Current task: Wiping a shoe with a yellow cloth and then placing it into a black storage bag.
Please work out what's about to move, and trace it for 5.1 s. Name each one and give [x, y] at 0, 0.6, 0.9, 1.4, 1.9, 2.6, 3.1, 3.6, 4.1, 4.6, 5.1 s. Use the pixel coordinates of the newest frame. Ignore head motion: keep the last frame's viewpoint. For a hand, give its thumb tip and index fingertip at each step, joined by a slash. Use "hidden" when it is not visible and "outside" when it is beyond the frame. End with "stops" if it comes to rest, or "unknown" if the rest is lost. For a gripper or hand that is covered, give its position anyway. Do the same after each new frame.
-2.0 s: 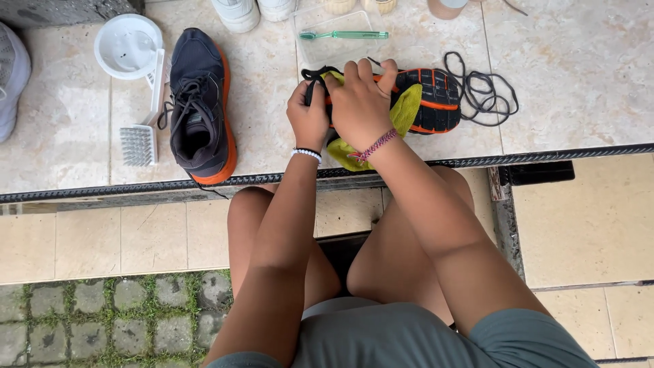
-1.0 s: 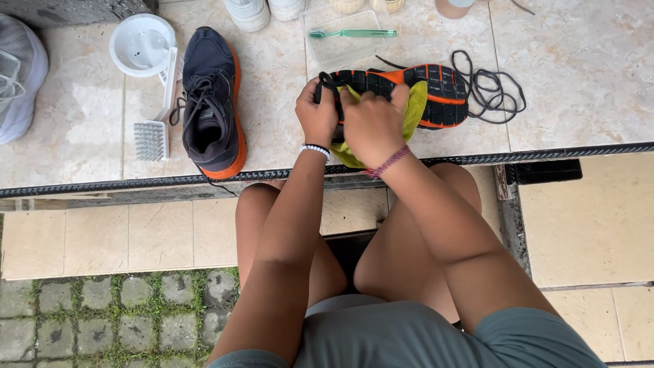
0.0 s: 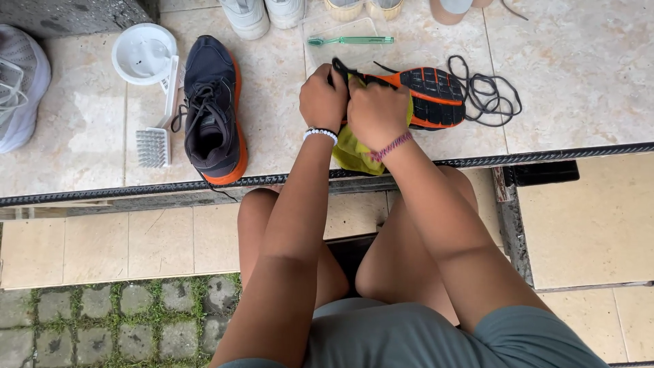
dark sneaker with black and orange sole: [390, 99] [389, 98] [389, 99] [387, 94] [385, 95] [382, 96] [386, 96] [386, 96] [375, 100] stops
yellow and gray cloth: [368, 128] [370, 134] [369, 131] [371, 111] [367, 115] [424, 88] [399, 114] [400, 112] [392, 125] [388, 122] [395, 124]
left hand: [334, 69]/[338, 84] [333, 68]/[336, 86] [331, 67]/[335, 84] [329, 66]/[334, 83] [330, 66]/[335, 83] [329, 67]/[337, 82] [332, 65]/[337, 84] [333, 65]/[339, 81] [319, 73]/[322, 88] [342, 67]/[322, 77] [339, 68]/[327, 76]
right hand: [365, 100]/[355, 82] [376, 113]/[368, 93] [385, 98]/[371, 87] [387, 66]/[359, 58] [364, 69]/[381, 92] [480, 36]/[461, 56] [378, 102]/[359, 93] [376, 98]/[355, 90] [384, 106]/[365, 102] [379, 100]/[356, 90] [396, 99]/[373, 92]

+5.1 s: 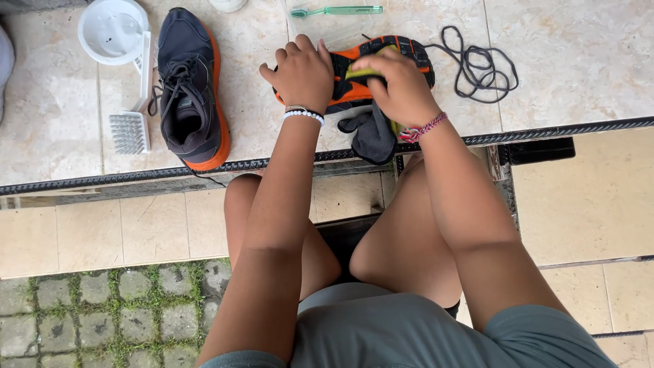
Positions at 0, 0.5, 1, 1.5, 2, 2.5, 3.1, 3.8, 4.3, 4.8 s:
dark sneaker with black and orange sole: [355, 77] [357, 77] [355, 79] [353, 79] [354, 81] [355, 83] [352, 83] [344, 76] [333, 79] [332, 81]
yellow and gray cloth: [378, 105] [374, 100] [391, 90] [383, 99] [383, 101] [381, 102] [387, 95] [381, 72] [359, 60] [359, 68]
left hand: [317, 45]/[305, 54] [326, 50]/[312, 55] [339, 52]/[312, 59] [329, 48]/[311, 58] [328, 49]/[311, 57] [320, 53]/[312, 61] [320, 50]/[311, 60] [309, 46]/[298, 54] [296, 45]/[289, 56] [296, 47]/[288, 55]
right hand: [379, 78]/[354, 71] [367, 68]/[349, 52] [424, 44]/[401, 37] [391, 62]/[390, 54] [393, 63]/[391, 47] [376, 49]/[389, 27] [381, 76]/[400, 81] [437, 17]/[431, 26] [358, 45]/[343, 50] [360, 109]/[390, 66]

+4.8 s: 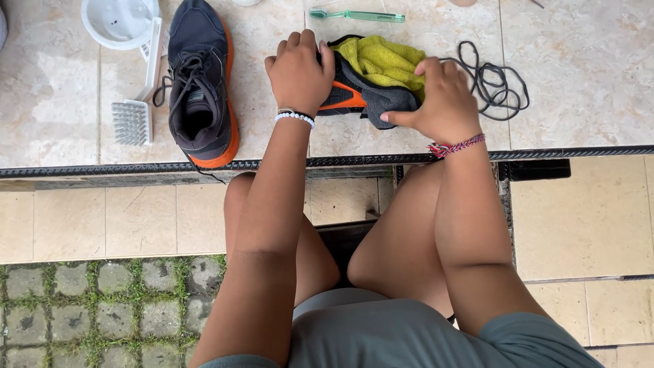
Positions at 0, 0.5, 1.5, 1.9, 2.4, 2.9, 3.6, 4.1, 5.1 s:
yellow and gray cloth: [385, 75] [407, 69] [399, 83] [395, 85] [396, 85] [402, 82] [413, 71] [401, 89] [400, 88]
left hand: [323, 47]/[313, 54] [322, 47]/[312, 54] [338, 50]/[315, 52] [336, 50]/[314, 53] [339, 55]/[322, 65] [337, 49]/[322, 64] [335, 48]/[318, 63] [335, 49]/[320, 63] [334, 55]/[322, 70]
right hand: [383, 116]/[417, 75] [433, 100]/[419, 66] [384, 79]/[392, 46] [361, 105]/[374, 46] [371, 61]/[386, 53] [389, 52]/[396, 46] [393, 91]/[390, 84] [383, 65]/[396, 41] [416, 84]/[434, 87]

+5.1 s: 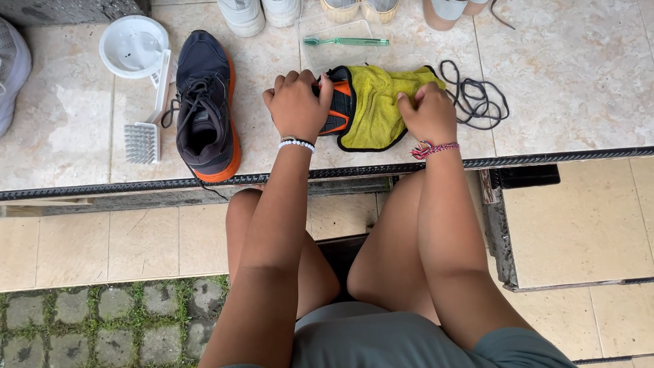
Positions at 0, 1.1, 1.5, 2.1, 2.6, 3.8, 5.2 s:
right hand: [400, 100]/[417, 102] [399, 53]/[400, 83] [357, 92]/[377, 70] [372, 73]/[377, 77] [356, 99]/[376, 76] [387, 110]/[412, 84] [381, 93]/[394, 76]

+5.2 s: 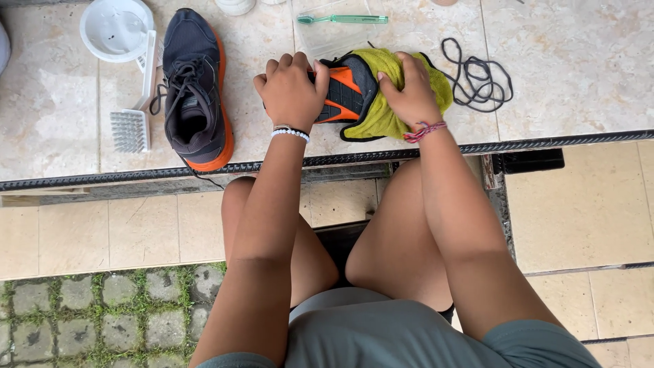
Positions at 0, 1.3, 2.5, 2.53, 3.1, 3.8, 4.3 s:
yellow and gray cloth: [393, 94] [394, 95] [394, 89] [394, 89] [397, 83] [397, 84] [406, 75]
right hand: [381, 73]/[396, 54] [388, 78]/[408, 60] [393, 58]/[401, 77] [392, 57]/[400, 76] [404, 44]/[403, 77] [341, 78]/[354, 52] [398, 15]/[392, 49]

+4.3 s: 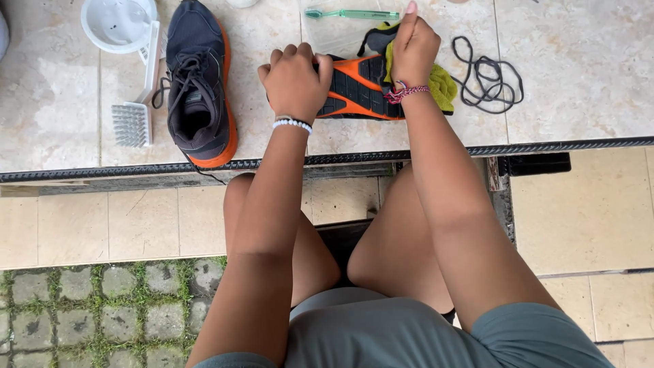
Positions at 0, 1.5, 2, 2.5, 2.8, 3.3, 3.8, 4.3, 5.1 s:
yellow and gray cloth: [414, 74] [426, 75] [436, 62] [400, 87] [410, 83] [443, 71] [413, 85] [414, 88] [446, 76]
right hand: [408, 11]/[400, 46] [403, 42]/[409, 51] [418, 43]/[436, 49] [365, 70]/[380, 63] [405, 79]/[416, 59] [478, 39]/[469, 30] [403, 96]/[398, 63] [398, 105]/[385, 80] [445, 49]/[450, 42]

